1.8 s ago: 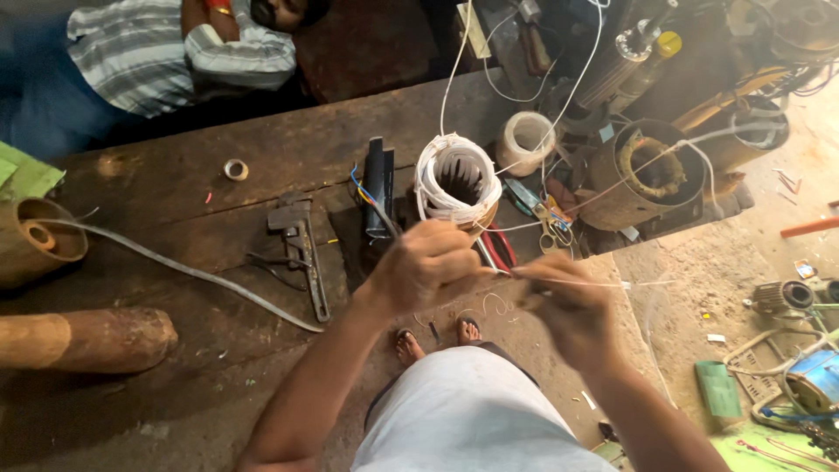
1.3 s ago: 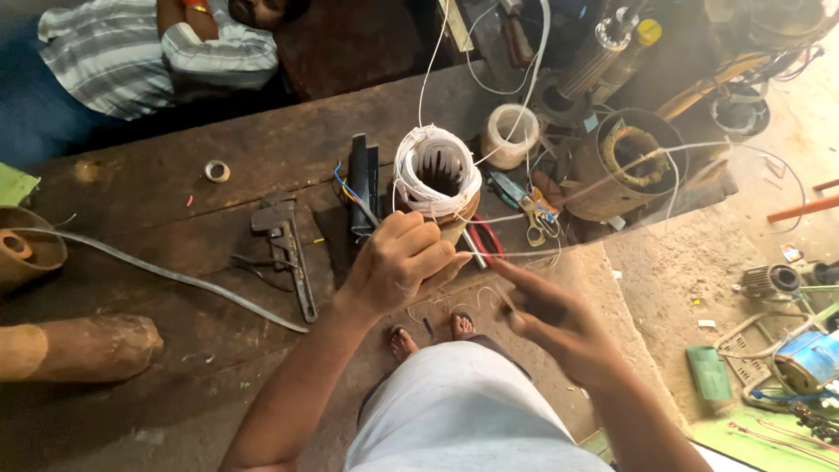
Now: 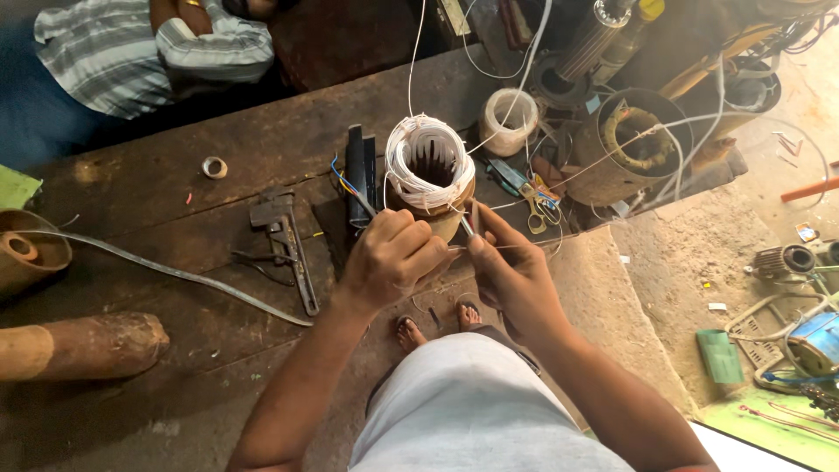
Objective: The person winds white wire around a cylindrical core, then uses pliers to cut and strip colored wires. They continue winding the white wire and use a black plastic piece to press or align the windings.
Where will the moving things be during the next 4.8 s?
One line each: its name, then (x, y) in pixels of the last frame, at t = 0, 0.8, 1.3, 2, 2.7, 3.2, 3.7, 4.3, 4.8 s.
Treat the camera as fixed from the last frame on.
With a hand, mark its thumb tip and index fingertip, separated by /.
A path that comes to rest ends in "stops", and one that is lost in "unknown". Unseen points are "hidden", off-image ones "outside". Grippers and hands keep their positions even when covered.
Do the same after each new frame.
grey cable with colored wire ends: (194, 278) (194, 278) (194, 278) (194, 278) (199, 301) (229, 305) (244, 320) (234, 307) (195, 304)
white winding lead wires: (465, 248) (459, 251) (469, 251) (464, 239) (442, 252) (442, 252) (442, 252) (442, 252) (434, 260)
small flat metal blade: (475, 220) (494, 263) (561, 243) (630, 223) (499, 173) stops
left hand: (459, 254)/(427, 258) (463, 261)/(431, 258) (467, 259)/(431, 258) (462, 245)/(443, 224) (381, 241)/(367, 236) (413, 323)/(417, 313) (429, 299)/(443, 288) (444, 279)/(449, 256) (438, 318)/(450, 301)
right hand: (477, 250)/(470, 208) (486, 287)/(473, 241) (620, 283)/(626, 243) (635, 211)/(635, 189) (507, 238)/(501, 220) (428, 300)/(414, 282) (453, 358)/(445, 347) (516, 282)/(495, 271) (478, 318)/(470, 304)

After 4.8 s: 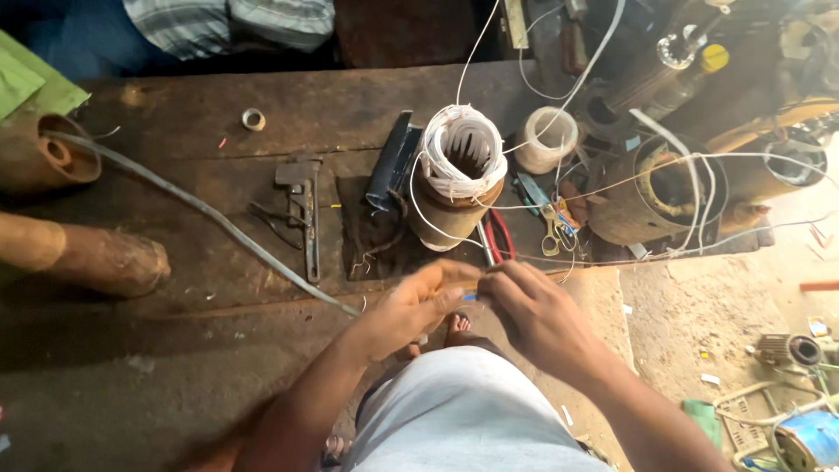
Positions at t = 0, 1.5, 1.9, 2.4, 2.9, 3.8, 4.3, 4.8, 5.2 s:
grey cable with colored wire ends: (229, 228) (239, 223) (241, 224) (246, 222) (246, 226) (244, 230) (238, 238) (230, 242) (234, 246)
white winding lead wires: (461, 240) (487, 243) (489, 245) (489, 252) (484, 254) stops
left hand: (452, 297)/(465, 286) (484, 232)/(475, 239) (485, 231)/(478, 237) (469, 276)/(464, 274) (481, 263)/(475, 260) (487, 260)/(488, 260) (488, 261)/(485, 257) stops
right hand: (490, 306)/(486, 290) (512, 286)/(508, 277) (511, 289)/(505, 280) (505, 291)/(504, 282) (500, 289)/(498, 281) (494, 287)/(491, 279) (507, 272)/(492, 262) (508, 286)/(492, 273) (507, 247)/(502, 254)

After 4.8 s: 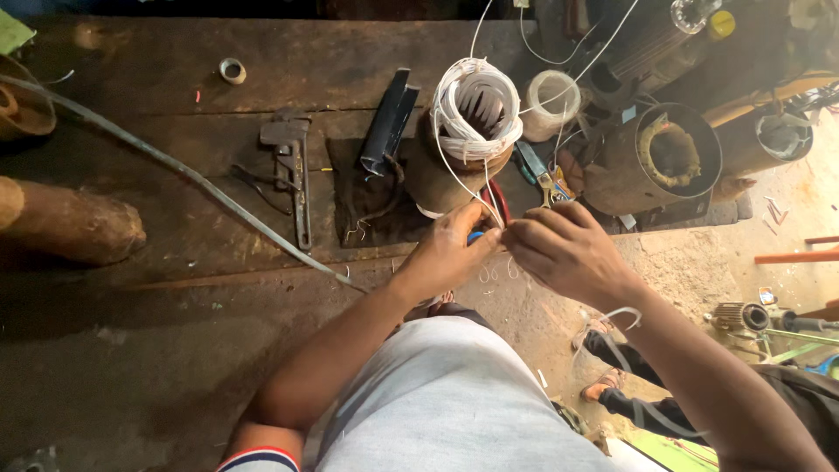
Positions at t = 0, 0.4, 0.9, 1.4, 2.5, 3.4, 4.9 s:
grey cable with colored wire ends: (225, 199) (227, 205) (236, 202) (234, 202) (243, 198) (242, 201) (245, 194)
right hand: (519, 255)/(505, 241) (512, 217)/(508, 224) (507, 245)/(516, 221) (508, 242)/(502, 233) (516, 252)/(522, 228) (509, 236)/(517, 227) (511, 252)/(517, 232)

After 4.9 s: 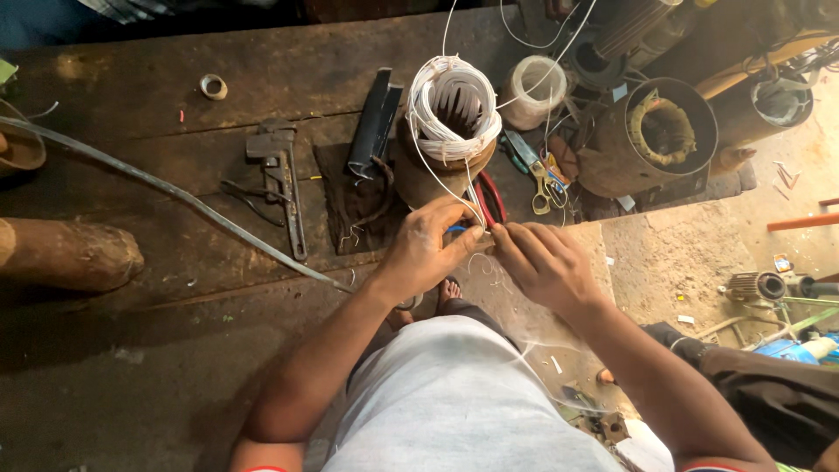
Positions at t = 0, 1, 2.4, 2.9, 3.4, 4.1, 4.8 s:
grey cable with colored wire ends: (220, 219) (248, 211) (185, 208) (201, 225) (201, 222) (207, 221) (217, 225)
right hand: (497, 251)/(502, 230) (498, 220)/(497, 216) (506, 251)/(496, 225) (495, 237)/(490, 250) (499, 249)/(500, 230) (495, 265)/(505, 246) (495, 257)/(495, 249)

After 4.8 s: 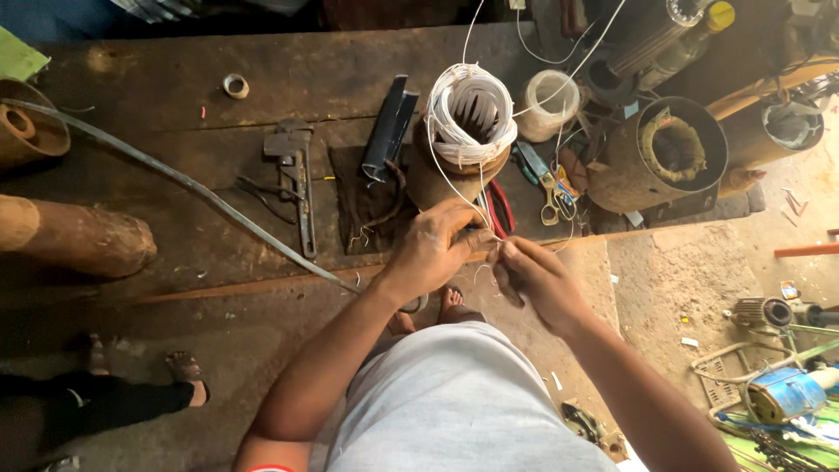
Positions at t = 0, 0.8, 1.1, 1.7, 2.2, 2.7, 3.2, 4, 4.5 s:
grey cable with colored wire ends: (233, 214) (237, 212) (236, 215) (239, 215) (241, 218) (240, 220) (243, 223) (223, 218) (240, 191)
white winding lead wires: (492, 229) (494, 232) (492, 229) (493, 229) (493, 231) (488, 222) (485, 224) (480, 228) (532, 240)
left hand: (491, 235)/(479, 223) (489, 237)/(481, 224) (490, 239)/(483, 229) (490, 235)/(482, 225) (490, 236)/(481, 223) (502, 233)/(485, 229) (502, 234)/(482, 232) (486, 232)/(475, 231) (402, 261)/(349, 203)
right hand: (499, 261)/(500, 253) (509, 253)/(517, 245) (499, 246)/(503, 237) (504, 253)/(511, 240) (506, 255)/(517, 239) (497, 254)/(498, 245) (502, 252)/(505, 240) (480, 243)/(477, 246) (571, 197)/(577, 202)

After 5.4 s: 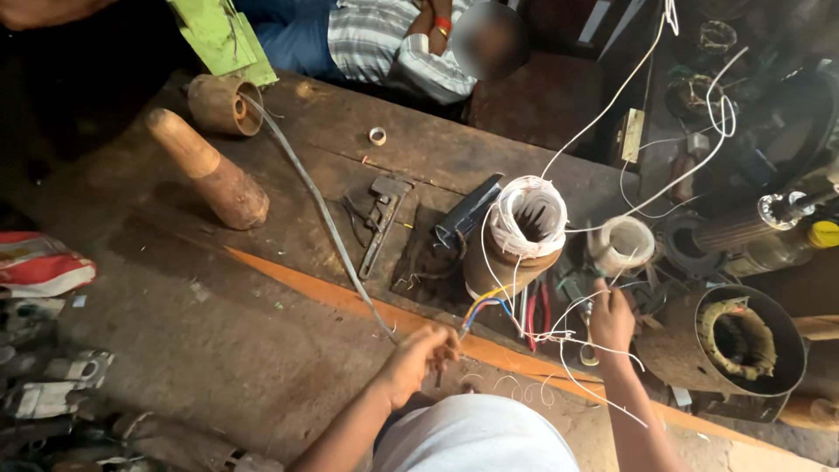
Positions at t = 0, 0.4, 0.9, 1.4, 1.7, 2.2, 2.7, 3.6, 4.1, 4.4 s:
grey cable with colored wire ends: (330, 229) (390, 257) stops
white winding lead wires: (523, 333) (523, 333) (523, 333) (523, 333) (523, 333) (523, 333) (523, 333) (521, 303) (524, 299) (521, 294)
teal-handled long-nose pliers: (600, 282) (547, 349) (460, 373) (405, 410) (408, 396) (448, 347) (466, 323) stops
red-handled pliers: (537, 309) (537, 309) (537, 309) (527, 303) (545, 289) (566, 386) (555, 373) (547, 351) (546, 348) (550, 358)
left hand: (440, 327)/(452, 337) (541, 353)/(529, 334) (459, 377)/(456, 368) (405, 427)/(402, 403) (411, 408)/(407, 417) (441, 365)/(427, 363) (462, 333)/(443, 330) (458, 332)/(441, 330) (461, 331)/(441, 327) (460, 329)/(440, 322)
right hand: (601, 287)/(601, 293) (568, 352)/(568, 380) (525, 325)/(537, 304) (509, 314)/(538, 281) (533, 306)/(544, 282) (562, 412)/(564, 404) (551, 402)/(553, 389) (544, 378)/(558, 378) (547, 377)/(551, 374) (545, 404)/(537, 352)

